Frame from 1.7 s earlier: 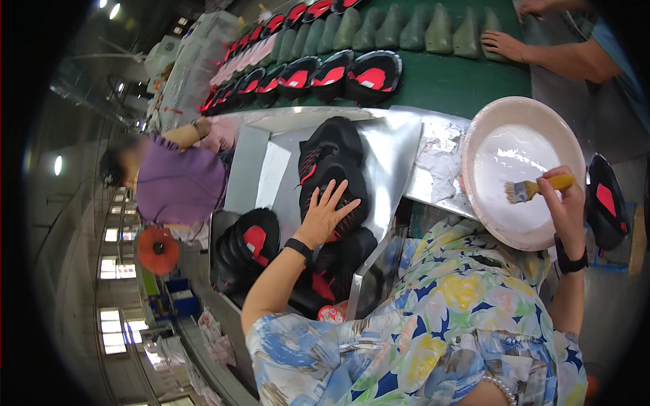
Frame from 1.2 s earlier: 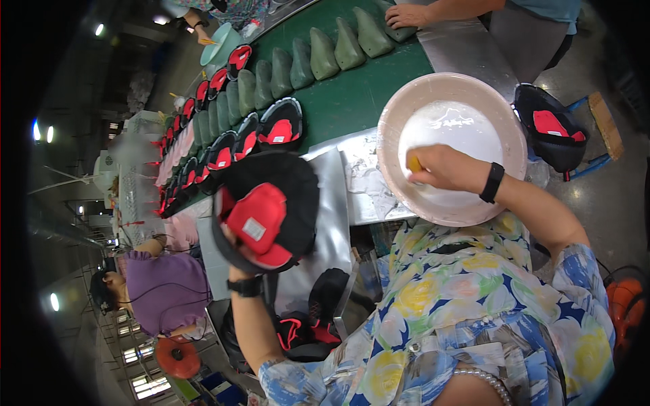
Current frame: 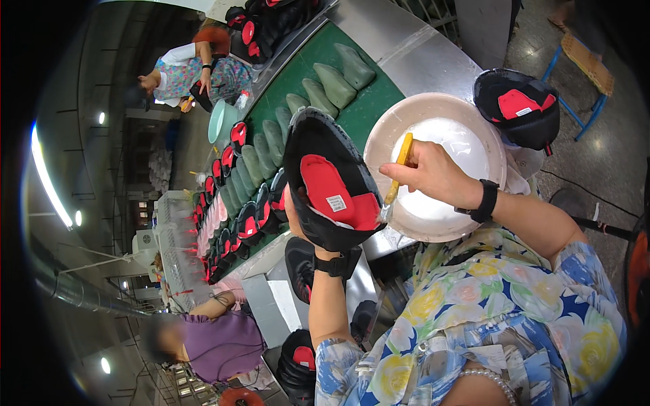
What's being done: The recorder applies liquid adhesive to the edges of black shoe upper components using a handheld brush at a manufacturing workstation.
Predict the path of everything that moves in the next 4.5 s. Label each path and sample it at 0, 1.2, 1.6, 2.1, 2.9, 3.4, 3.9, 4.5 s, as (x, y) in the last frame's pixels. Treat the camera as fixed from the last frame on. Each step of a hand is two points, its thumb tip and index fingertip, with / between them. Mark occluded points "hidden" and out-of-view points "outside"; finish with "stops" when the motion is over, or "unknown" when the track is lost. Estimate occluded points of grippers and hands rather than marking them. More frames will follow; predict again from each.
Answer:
yellow-handled glue brush: (398, 175) (365, 169) (369, 161) (423, 161) (454, 156) (444, 166) (431, 191) (426, 161)
black shoe upper with red lining: (330, 181) (366, 227) (370, 225) (296, 184) (285, 193) (273, 204) stops
black shoe upper with red lining: (301, 269) (301, 269) (301, 269) (301, 269) (301, 269) (315, 269) (296, 269) (284, 289)
left hand: (306, 204)/(287, 185) (335, 230)/(330, 215) (338, 239)/(329, 228) (308, 201)/(297, 199) (330, 206)/(322, 192) (333, 282)/(325, 265) (281, 272)/(273, 263) (256, 288)/(261, 278)
right hand: (385, 170)/(396, 171) (364, 184)/(366, 169) (367, 173)/(372, 156) (422, 158)/(426, 151) (453, 147)/(454, 143) (440, 161)/(446, 158) (437, 204)/(434, 192) (423, 171)/(429, 161)

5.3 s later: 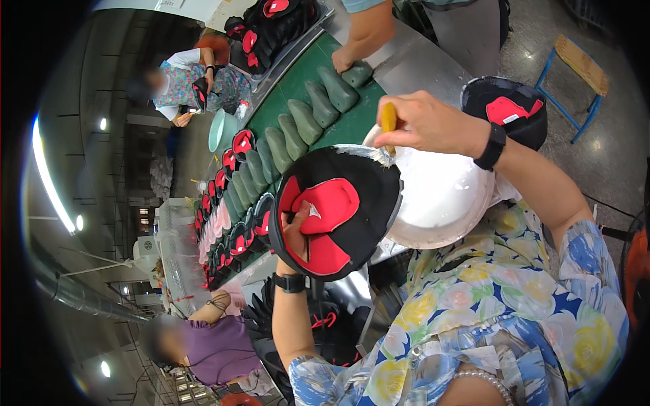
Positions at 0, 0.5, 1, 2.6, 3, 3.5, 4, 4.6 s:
yellow-handled glue brush: (387, 132) (389, 161) (380, 151) (414, 180) (424, 163) (415, 196) (357, 142) (388, 163)
black shoe upper with red lining: (335, 211) (324, 180) (333, 207) (286, 181) (266, 219) stops
black shoe upper with red lining: (346, 246) (346, 246) (346, 246) (346, 246) (346, 246) (331, 248) (328, 218) (325, 196)
left hand: (310, 204)/(303, 187) (291, 204)/(278, 191) (313, 205)/(308, 191) (306, 196)/(290, 191) (306, 214)/(299, 209) (317, 235)/(317, 230) (309, 206)/(316, 200) (344, 199)/(351, 193)
right hand: (378, 145)/(391, 126) (377, 158)/(391, 157) (378, 157)/(385, 142) (410, 177)/(419, 171) (418, 163)/(426, 156) (421, 208)/(418, 197) (356, 153)/(362, 135) (375, 159)/(391, 158)

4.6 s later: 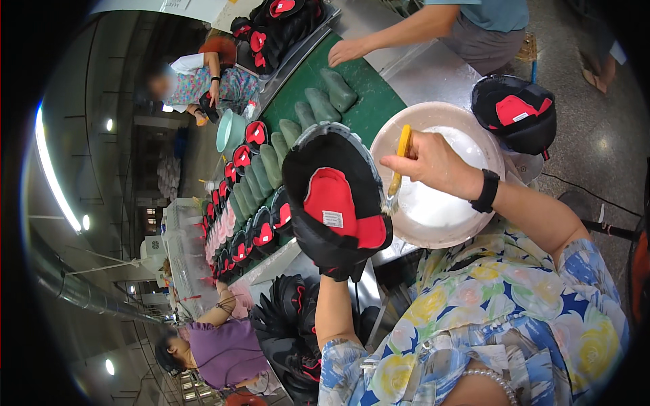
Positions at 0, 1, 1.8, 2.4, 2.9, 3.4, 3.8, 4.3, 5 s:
yellow-handled glue brush: (398, 166) (396, 169) (375, 173) (400, 160) (392, 161) (395, 175) (393, 236) (416, 145) (440, 159)
black shoe upper with red lining: (335, 199) (329, 202) (369, 220) (370, 223) (377, 220) (368, 227) (329, 210) (317, 202) (311, 195)
left hand: (353, 201)/(361, 196) (331, 194)/(343, 188) (351, 214)/(369, 208) (355, 221)/(375, 215) (355, 206)/(375, 201) (330, 207)/(345, 197) (314, 221)/(324, 206) (308, 208)/(307, 195) (337, 208)/(334, 203)
right hand: (385, 163)/(401, 162) (392, 170)/(401, 158) (369, 185)/(378, 171) (397, 171)/(403, 155) (389, 169)/(396, 155) (394, 187)/(396, 172) (397, 242)/(398, 227) (416, 145)/(419, 137) (441, 152)/(444, 147)

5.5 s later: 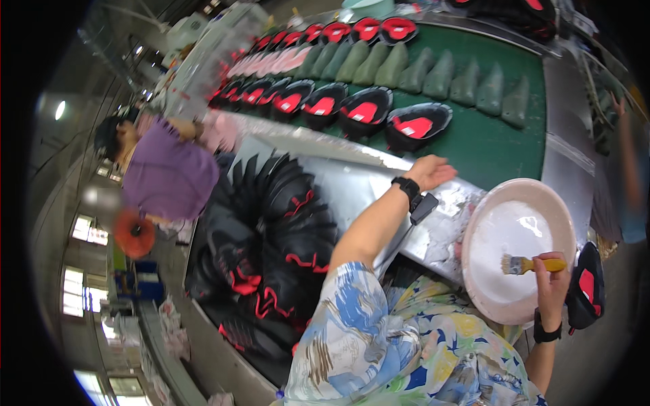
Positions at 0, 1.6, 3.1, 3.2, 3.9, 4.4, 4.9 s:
yellow-handled glue brush: (533, 265) (514, 252) (574, 242) (567, 249) (560, 235) (556, 252) (552, 257)
black shoe upper with red lining: hidden (428, 179) (488, 225) (482, 252) (490, 267) (441, 137) (453, 119)
left hand: (452, 161)/(452, 164) (396, 172)/(404, 155) (455, 192)/(463, 180) (449, 224)/(465, 208) (475, 225)/(479, 216) (423, 145)/(420, 132) (403, 143)/(402, 125)
right hand: (541, 262)/(542, 263) (506, 262)/(512, 253) (572, 248)/(576, 241) (559, 259)/(567, 247) (555, 244)/(562, 239) (561, 252)/(564, 249) (559, 253)/(559, 252)

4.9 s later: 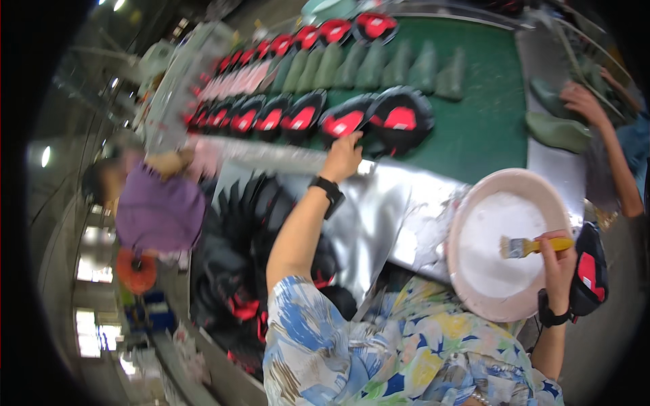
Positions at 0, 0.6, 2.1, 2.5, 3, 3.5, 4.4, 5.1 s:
yellow-handled glue brush: (534, 247) (515, 270) (493, 248) (555, 224) (535, 235) (557, 242) (551, 234) (546, 256)
black shoe upper with red lining: hidden (298, 218) (380, 196) (426, 210) (459, 190) (462, 217) (472, 262) (460, 213)
left hand: (357, 153)/(353, 135) (305, 213)/(292, 204) (364, 184)/(367, 173) (398, 158)/(399, 145) (419, 173)/(420, 148) (430, 168)/(427, 130) (432, 203)/(455, 182) (412, 175)/(447, 176)
right hand: (542, 241)/(541, 239) (520, 269)/(522, 265) (488, 262)/(494, 252) (554, 228)/(557, 216) (542, 228)/(537, 227) (559, 243)/(561, 237) (547, 244)/(553, 233) (540, 262)/(545, 253)

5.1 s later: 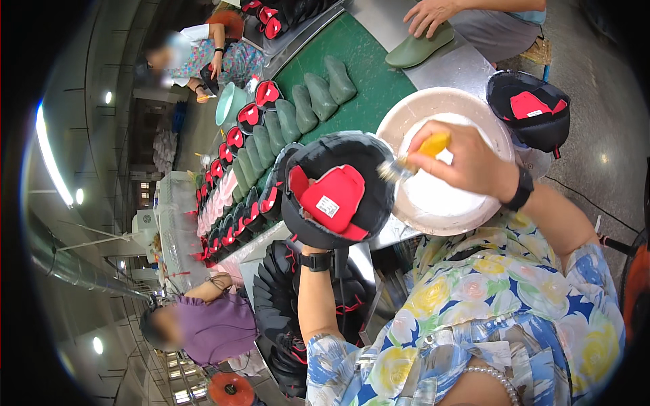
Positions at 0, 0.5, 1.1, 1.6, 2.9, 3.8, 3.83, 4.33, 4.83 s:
yellow-handled glue brush: (414, 157) (408, 186) (399, 207) (434, 159) (473, 205) (430, 156) (428, 154) (427, 134) (430, 119)
black shoe upper with red lining: (337, 190) (330, 190) (338, 187) (314, 155) (316, 158) (316, 158) (316, 158) (316, 158) hidden
black shoe upper with red lining: hidden hidden hidden (293, 273) (337, 277) (350, 242) (353, 239) (332, 213) (360, 181)
left hand: (299, 192)/(324, 173) (305, 200)/(319, 178) (315, 200)/(320, 185) (328, 178)/(313, 172) (341, 256)/(315, 233) (347, 241)/(332, 224) (347, 241)/(333, 223) (307, 209)/(314, 203) (329, 181)/(330, 170)
right hand: (410, 168)/(415, 155) (407, 191)/(411, 179) (401, 213)/(403, 199) (436, 157)/(439, 150) (473, 203)/(476, 196) (421, 157)/(430, 148) (419, 159)/(428, 150) (422, 143)/(426, 130) (419, 122)/(436, 114)

